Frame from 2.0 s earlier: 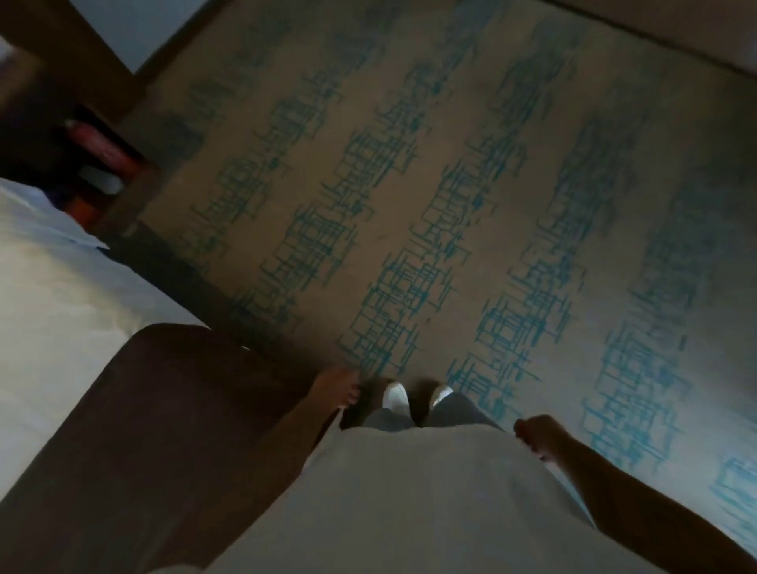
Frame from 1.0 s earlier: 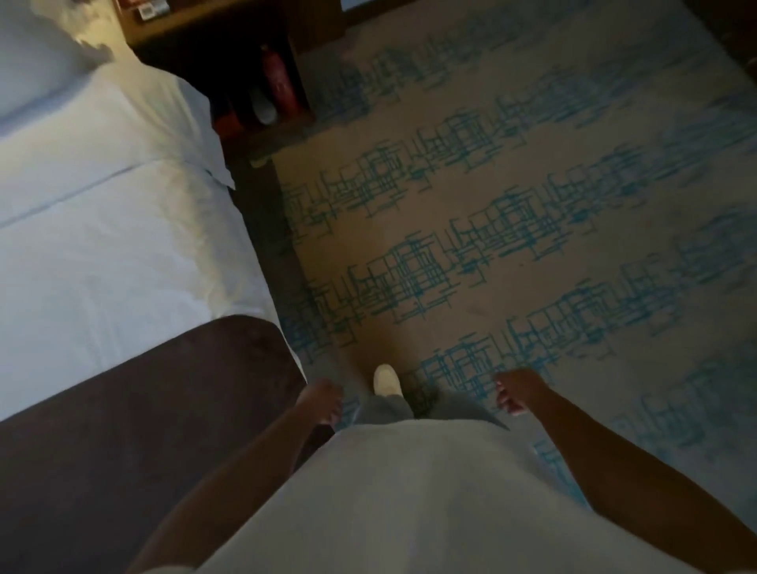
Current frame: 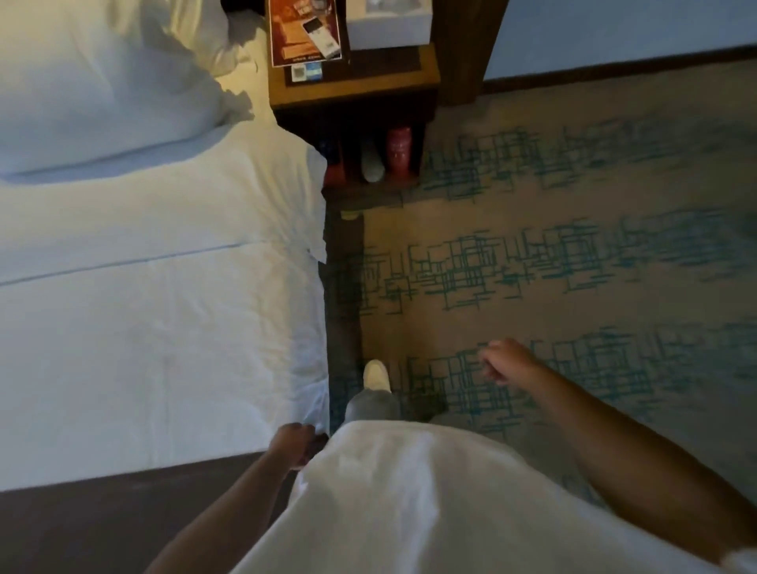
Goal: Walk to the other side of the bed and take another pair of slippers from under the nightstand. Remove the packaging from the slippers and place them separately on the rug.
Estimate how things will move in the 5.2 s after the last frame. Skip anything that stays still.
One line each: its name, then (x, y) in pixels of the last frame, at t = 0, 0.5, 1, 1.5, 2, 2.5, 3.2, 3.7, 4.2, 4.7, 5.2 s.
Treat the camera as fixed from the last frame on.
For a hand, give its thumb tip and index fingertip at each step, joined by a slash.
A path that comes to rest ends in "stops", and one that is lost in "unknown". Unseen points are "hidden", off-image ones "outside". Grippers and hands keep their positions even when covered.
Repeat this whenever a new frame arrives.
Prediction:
white slipper with grey trim: (371, 162) (371, 162) (371, 162) (371, 162) (371, 162) (371, 162) (371, 162) (371, 162) (368, 165) (358, 175) (354, 175)
white slipper with grey trim: hidden hidden hidden hidden hidden hidden hidden hidden hidden (361, 179) (347, 158)
clear plastic wrapper: (371, 162) (371, 162) (371, 162) (371, 162) (371, 162) (371, 162) (371, 162) (371, 162) (368, 165) (359, 176) (354, 174)
left hand: (315, 427)/(320, 430) (337, 260)/(341, 266) (312, 266)/(312, 280) (315, 162)/(319, 163) (336, 170)/(339, 180) (349, 204)/(347, 206) (367, 188)/(360, 168) (367, 186)/(363, 170) (364, 190)/(360, 175) (355, 183)/(351, 175) (349, 173)/(344, 170)
right hand: (485, 359)/(484, 367) (477, 288)/(480, 297) (432, 185)/(436, 191) (416, 163)/(418, 168) (429, 152)/(432, 156) (403, 192)/(406, 193) (381, 188)/(376, 169) (383, 191)/(375, 169) (379, 181)/(373, 170) (367, 175)/(363, 168) (359, 163)/(358, 158)

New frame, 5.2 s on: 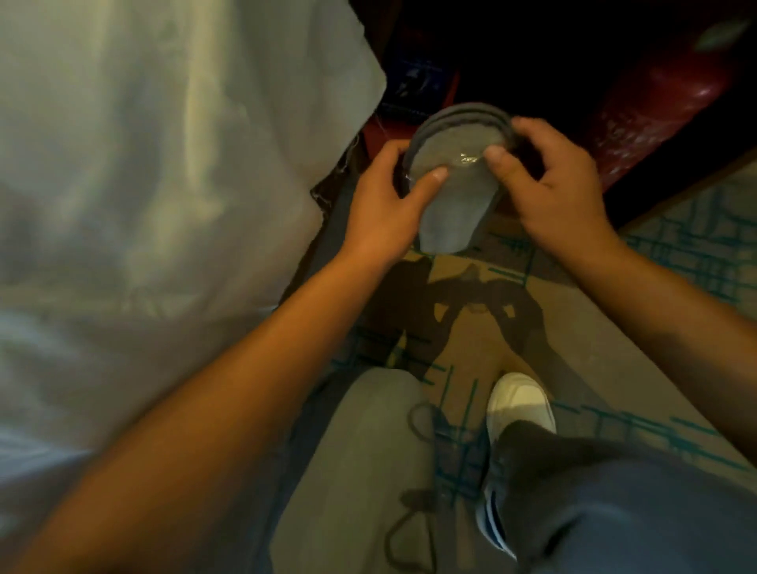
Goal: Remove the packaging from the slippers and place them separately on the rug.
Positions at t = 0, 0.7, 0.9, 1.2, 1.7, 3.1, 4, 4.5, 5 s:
white slipper with grey trim: (457, 183) (489, 336) (575, 400) (602, 484) hidden (584, 505) (518, 515) outside outside
white slipper with grey trim: (461, 111) hidden hidden hidden hidden hidden hidden hidden outside
clear plastic wrapper: (459, 178) (489, 330) (583, 374) (608, 453) outside (617, 478) (517, 501) outside outside
left hand: (443, 169)/(431, 153) (482, 171)/(502, 137) (573, 188)/(616, 128) (612, 208)/(681, 176) unknown
right hand: (495, 147)/(498, 129) (653, 221)/outside unknown

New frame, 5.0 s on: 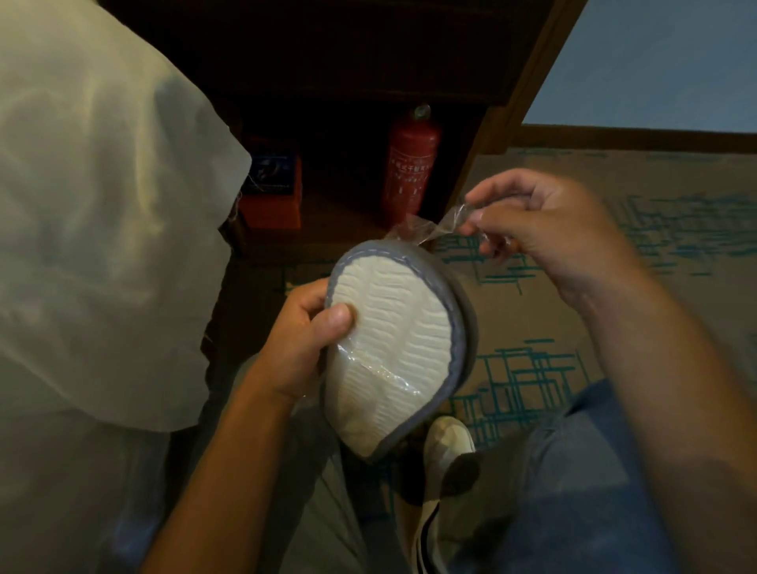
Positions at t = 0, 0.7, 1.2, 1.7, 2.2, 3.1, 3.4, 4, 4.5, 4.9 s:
white slipper with grey trim: (389, 343) (384, 309) (406, 290) (389, 262) (406, 312) (472, 181) (483, 186) (416, 237) (422, 226) (368, 209)
clear plastic wrapper: (384, 367) (377, 335) (395, 338) (388, 313) (380, 361) (376, 376) (355, 345) (356, 327) (358, 217) (392, 253)
left hand: (355, 298)/(385, 286) (364, 264)/(367, 259) (386, 285)/(370, 269) (365, 248)/(362, 236) (387, 301)/(384, 282) (370, 307)/(364, 301) (341, 285)/(339, 283) (339, 235)/(347, 237) (372, 256)/(375, 242) (343, 234)/(352, 222)
right hand: (473, 219)/(467, 202) (408, 250)/(401, 219) (435, 219)/(435, 202) (409, 257)/(407, 240) (426, 250)/(426, 231) (480, 180)/(484, 177) (500, 171)/(496, 168) (432, 216)/(418, 202) (433, 211)/(437, 200) (436, 201)/(408, 218)

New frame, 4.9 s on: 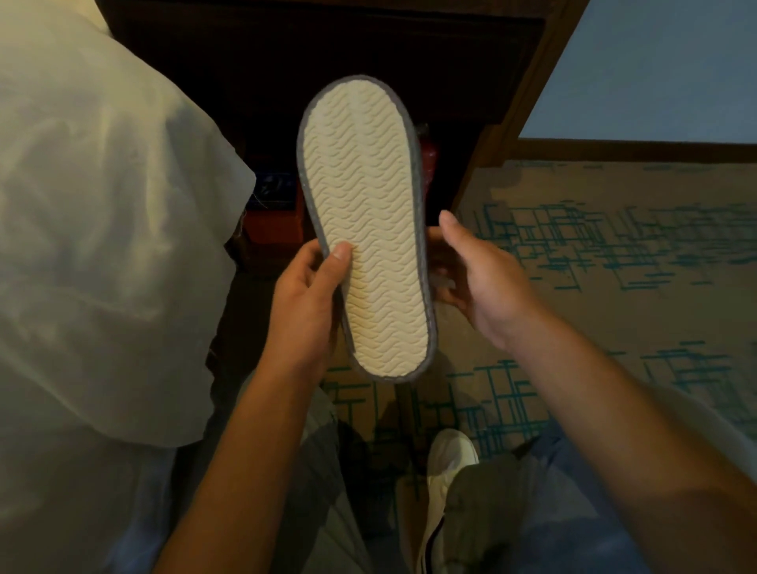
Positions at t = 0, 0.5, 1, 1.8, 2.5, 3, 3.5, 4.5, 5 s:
white slipper with grey trim: (369, 227) (344, 227) (317, 239) (329, 268) (414, 230) (539, 268) (527, 355) outside outside
white slipper with grey trim: hidden hidden hidden hidden (457, 229) (581, 291) (557, 373) (398, 515) (404, 569)
clear plastic wrapper: (393, 269) (434, 310) (462, 265) (446, 283) (460, 352) stops
left hand: (345, 251)/(354, 239) (323, 249)/(332, 238) (298, 249)/(301, 242) (312, 274)/(314, 267) (384, 231)/(365, 186) (529, 360)/(506, 230) (536, 419)/(530, 322) outside outside
right hand: (435, 219)/(408, 235) (430, 264)/(413, 246) (450, 237)/(447, 235) (460, 280)/(480, 270) (446, 258)/(437, 271) (536, 319)/(538, 328) (545, 382)/(537, 356) (415, 526)/(414, 498) outside/(423, 565)

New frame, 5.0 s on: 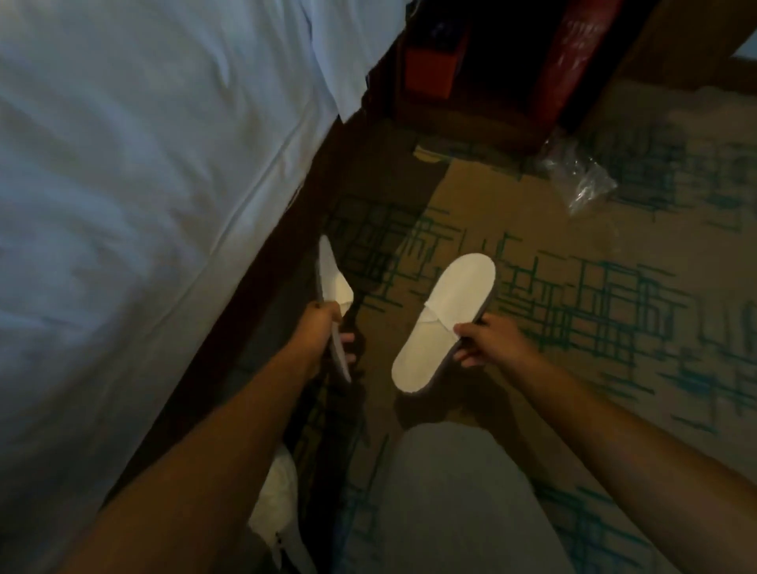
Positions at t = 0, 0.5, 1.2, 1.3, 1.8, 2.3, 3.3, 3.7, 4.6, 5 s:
white slipper with grey trim: (335, 305) (325, 348) (328, 348) (328, 348) (326, 349) (351, 337) (382, 317) (409, 348) (412, 357) (406, 362)
white slipper with grey trim: (444, 322) (416, 395) (407, 409) (406, 411) (407, 417) (406, 418) (385, 406) (386, 406) (400, 409) (401, 414)
left hand: (339, 319)/(336, 312) (328, 372)/(297, 351) (375, 463)/(362, 418) (368, 469)/(360, 421) (365, 474)/(360, 428) (364, 468)/(359, 423) (374, 434)/(361, 403) (370, 430)/(362, 404) (390, 425)/(375, 396) (391, 436)/(378, 406)
right hand: (456, 332)/(460, 331) (428, 411)/(439, 434) (428, 412)/(429, 369) (427, 398)/(430, 365) (343, 348)/(321, 307) (373, 341)/(366, 310) (406, 344)/(402, 322) (437, 367)/(428, 354) (422, 382)/(427, 341) (411, 391)/(413, 357)

